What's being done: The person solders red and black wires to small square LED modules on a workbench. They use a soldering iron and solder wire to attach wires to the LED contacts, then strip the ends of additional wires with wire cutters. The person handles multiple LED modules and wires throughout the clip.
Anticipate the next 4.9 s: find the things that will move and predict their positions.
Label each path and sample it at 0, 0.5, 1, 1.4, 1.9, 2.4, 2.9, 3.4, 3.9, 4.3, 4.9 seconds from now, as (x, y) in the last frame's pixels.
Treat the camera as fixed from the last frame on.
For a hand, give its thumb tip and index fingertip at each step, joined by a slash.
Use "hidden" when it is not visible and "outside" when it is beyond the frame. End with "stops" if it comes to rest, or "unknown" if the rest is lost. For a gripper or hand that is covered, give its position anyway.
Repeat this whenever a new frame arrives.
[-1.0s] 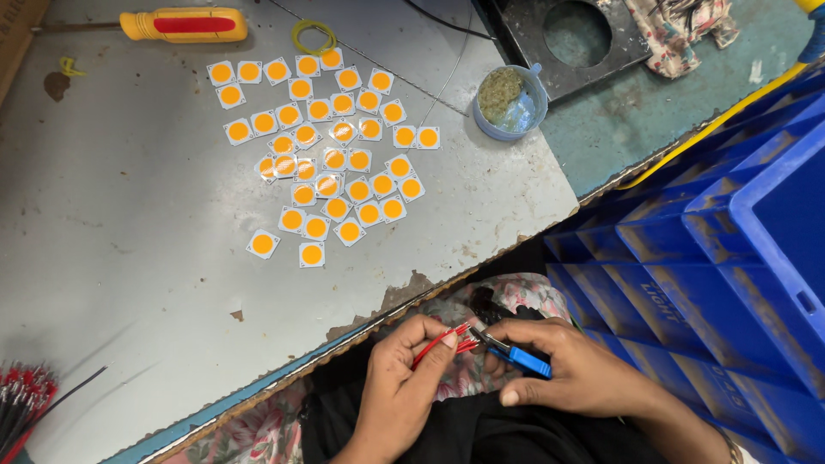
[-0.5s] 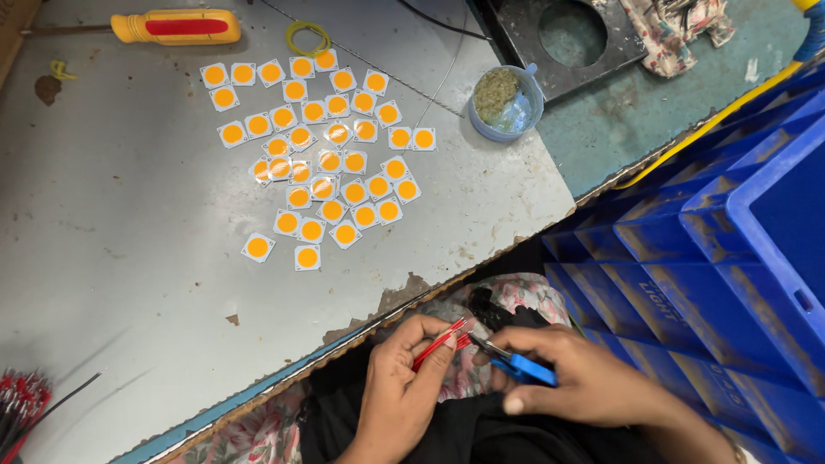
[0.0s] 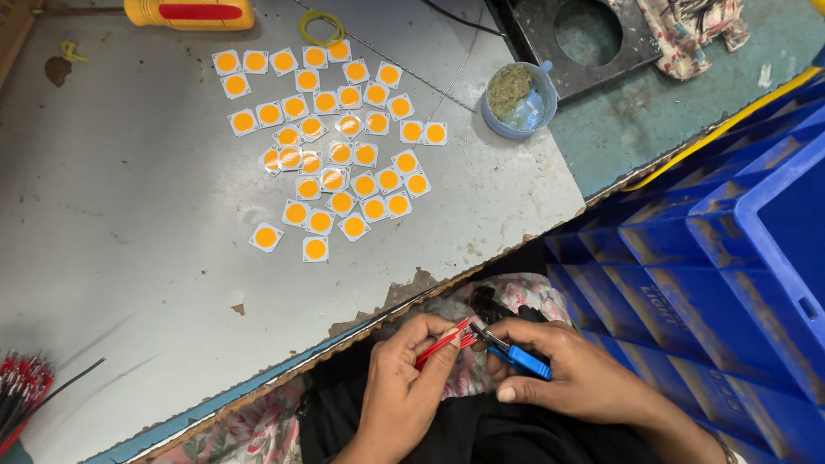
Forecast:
blue-handled wire cutters: (512, 353) (511, 352) (532, 341) (535, 347) (522, 346) (523, 344) (535, 346) (521, 360) (519, 357) (519, 356) (548, 340)
bunch of short red wires: (446, 340) (447, 340) (465, 337) (456, 337) (456, 339) (456, 341) (457, 329) (456, 321) stops
left hand: (454, 343)/(459, 343) (454, 344)/(459, 344) (460, 340)/(456, 323) (457, 335)/(453, 335) (459, 343)/(452, 334) (460, 343)/(453, 334) (459, 345)/(459, 334) (465, 347)/(466, 339) stops
right hand: (500, 397)/(484, 347) (496, 393)/(482, 344) (517, 386)/(504, 345) (522, 393)/(503, 338) (509, 395)/(494, 340) (507, 382)/(499, 346) (522, 389)/(508, 351) (506, 412)/(493, 344) (503, 408)/(489, 348) (502, 406)/(489, 349) (539, 373)/(517, 332)

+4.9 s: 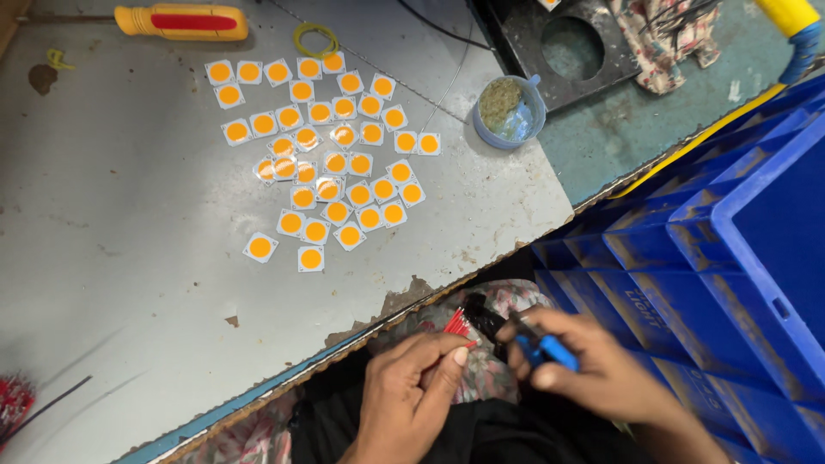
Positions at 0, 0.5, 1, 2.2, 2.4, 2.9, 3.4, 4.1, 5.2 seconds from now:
blue-handled wire cutters: (541, 344) (436, 27) outside (424, 9) stops
bunch of short red wires: (455, 327) (421, 362) (294, 358) (482, 321) (488, 319) (477, 308) (476, 309) (473, 316) (435, 350)
left hand: (460, 354)/(462, 342) (404, 373)/(410, 372) (270, 382)/(311, 365) (469, 359)/(484, 352) (481, 344)/(498, 359) (470, 334)/(481, 361) (473, 330)/(481, 320) (469, 334)/(476, 330) (432, 362)/(443, 357)
right hand: (535, 377)/(512, 337) (408, 71)/(403, 4) (360, 20)/outside (482, 335)/(467, 292) (487, 334)/(481, 283) (476, 321)/(471, 278) (477, 315)/(467, 288) (472, 323)/(460, 281) (507, 183)/(598, 51)

